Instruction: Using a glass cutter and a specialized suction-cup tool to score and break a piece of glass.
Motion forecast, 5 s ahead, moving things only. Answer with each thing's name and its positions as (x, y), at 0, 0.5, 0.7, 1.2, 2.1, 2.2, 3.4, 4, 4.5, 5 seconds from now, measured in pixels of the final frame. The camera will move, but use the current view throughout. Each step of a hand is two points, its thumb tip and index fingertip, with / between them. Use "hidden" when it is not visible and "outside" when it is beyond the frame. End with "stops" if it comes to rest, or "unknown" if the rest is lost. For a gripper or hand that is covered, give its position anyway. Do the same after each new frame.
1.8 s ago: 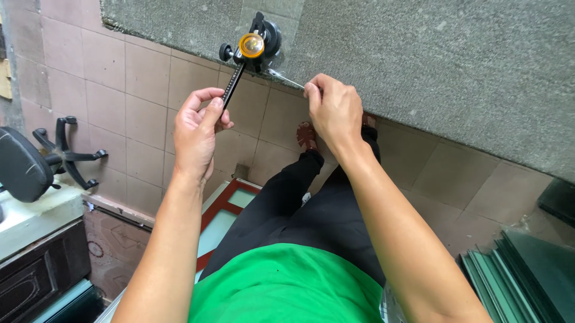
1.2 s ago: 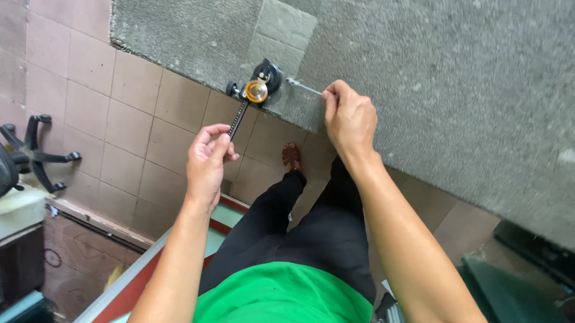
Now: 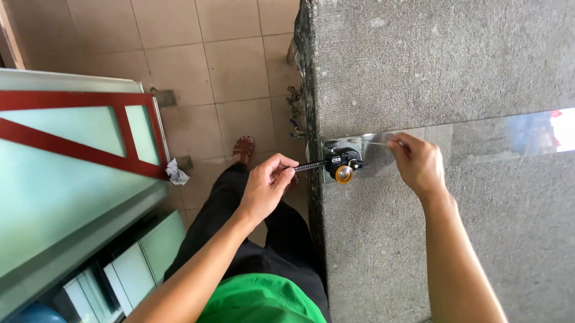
black suction-cup circle cutter with orange cap: (340, 165) (343, 165) (345, 168) (359, 159) (342, 145) (342, 145) (352, 148) (352, 131) (359, 132) (357, 148)
thin oil swab stick: (370, 143) (363, 186) hidden hidden (423, 243) stops
left hand: (294, 170)/(296, 166) (295, 172)/(297, 168) (297, 176)/(301, 171) (314, 165)/(319, 159) (288, 194)/(291, 186) (296, 203)/(299, 196) (318, 197)/(320, 159) (315, 193)/(319, 160) (316, 189)/(321, 159) (313, 198)/(327, 170)
right hand: (389, 144)/(390, 144) (377, 193)/(373, 193) (358, 189)/(355, 191) (400, 274)/(396, 269) (439, 258)/(450, 264) (441, 243)/(455, 246) (304, 147)/(302, 140) (329, 110)/(335, 74) (367, 117)/(383, 86) (382, 148)/(391, 141)

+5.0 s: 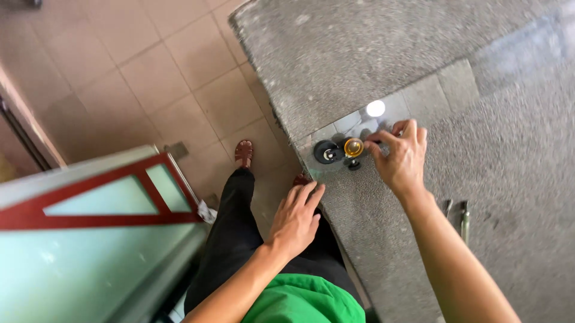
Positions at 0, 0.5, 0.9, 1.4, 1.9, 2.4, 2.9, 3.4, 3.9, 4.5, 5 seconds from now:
black suction-cup circle cutter with orange cap: (349, 149) (343, 173) (329, 170) (326, 160) (328, 157) (331, 144) (335, 147) (337, 148) (407, 161) (434, 132) (434, 132)
pen-style glass cutter with brass end: (465, 224) (465, 224) (465, 224) (465, 224) (465, 224) (465, 224) (465, 224) (465, 224) (444, 219) (438, 215) (331, 171)
left hand: (315, 217)/(319, 186) (252, 200)/(265, 178) (233, 183)/(248, 163) (227, 178)/(244, 159) (245, 169)/(263, 152) (308, 141)/(305, 138) (313, 140)/(305, 140) (311, 145)/(306, 145) (377, 175)/(378, 179) (319, 214)/(326, 214) (228, 225)/(233, 223)
right hand: (364, 146)/(371, 137) (351, 188)/(356, 188) (320, 183)/(319, 184) (313, 157)/(303, 171) (306, 157)/(303, 160) (342, 146)/(356, 146) (338, 151)/(349, 156) (343, 146)/(348, 155) (463, 225)/(457, 229) (420, 236)/(426, 230) (331, 189)/(327, 188)

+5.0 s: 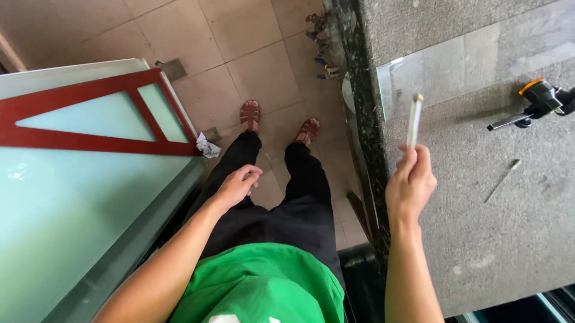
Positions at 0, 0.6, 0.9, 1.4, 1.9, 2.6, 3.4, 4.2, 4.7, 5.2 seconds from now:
black suction-cup circle cutter with orange cap: (541, 100) (541, 100) (541, 100) outside outside outside hidden outside outside outside
pen-style glass cutter with brass end: (413, 130) (431, 155) (478, 173) (542, 169) stops
long clear glass strip: (476, 58) (476, 58) (476, 58) (476, 58) (476, 58) (476, 58) (525, 32) (508, 40) (492, 41) (498, 40)
left hand: (258, 176)/(262, 175) (257, 181)/(262, 180) (260, 176)/(265, 175) (363, 159)/(368, 151) unknown
right hand: (412, 151)/(403, 149) (430, 171)/(429, 172) (488, 183)/(493, 185) outside outside outside outside outside outside outside

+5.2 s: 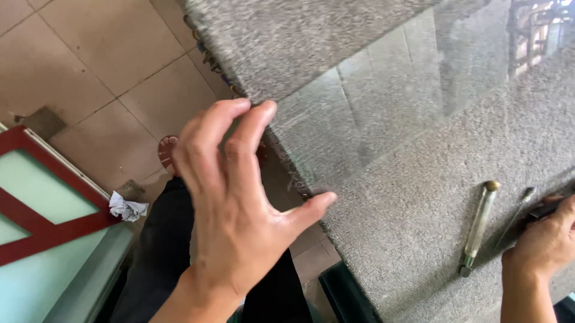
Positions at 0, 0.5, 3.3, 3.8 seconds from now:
black suction-cup circle cutter with orange cap: (548, 209) (557, 236) hidden (553, 204)
long clear glass strip: (418, 76) (430, 84) (414, 111) (438, 80)
left hand: (336, 197)/(265, 108) (321, 164)/(267, 115) (295, 205)/(293, 201) (253, 181)/(253, 173)
right hand: (574, 204)/(547, 210) (471, 196)/(474, 193) (565, 188)/(548, 190) (524, 214)/(505, 214)

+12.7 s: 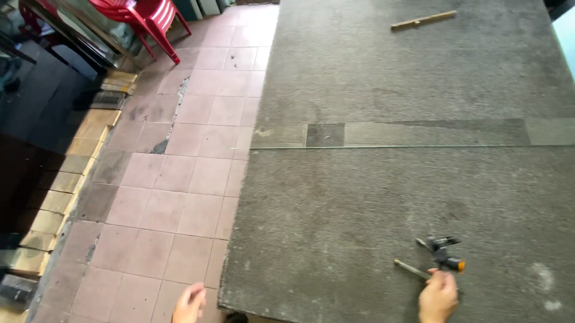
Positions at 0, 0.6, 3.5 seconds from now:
black suction-cup circle cutter with orange cap: (442, 255) (291, 232) (466, 80)
right hand: (439, 271)/(432, 272) (288, 249)/(283, 248) (453, 77)/(452, 78)

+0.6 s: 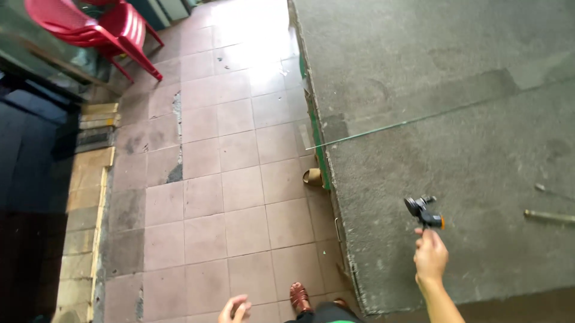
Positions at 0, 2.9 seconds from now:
black suction-cup circle cutter with orange cap: (424, 215) (500, 38)
left hand: (247, 302)/(248, 296) (397, 8)/(392, 10)
right hand: (430, 233)/(419, 234) (487, 37)/(487, 38)

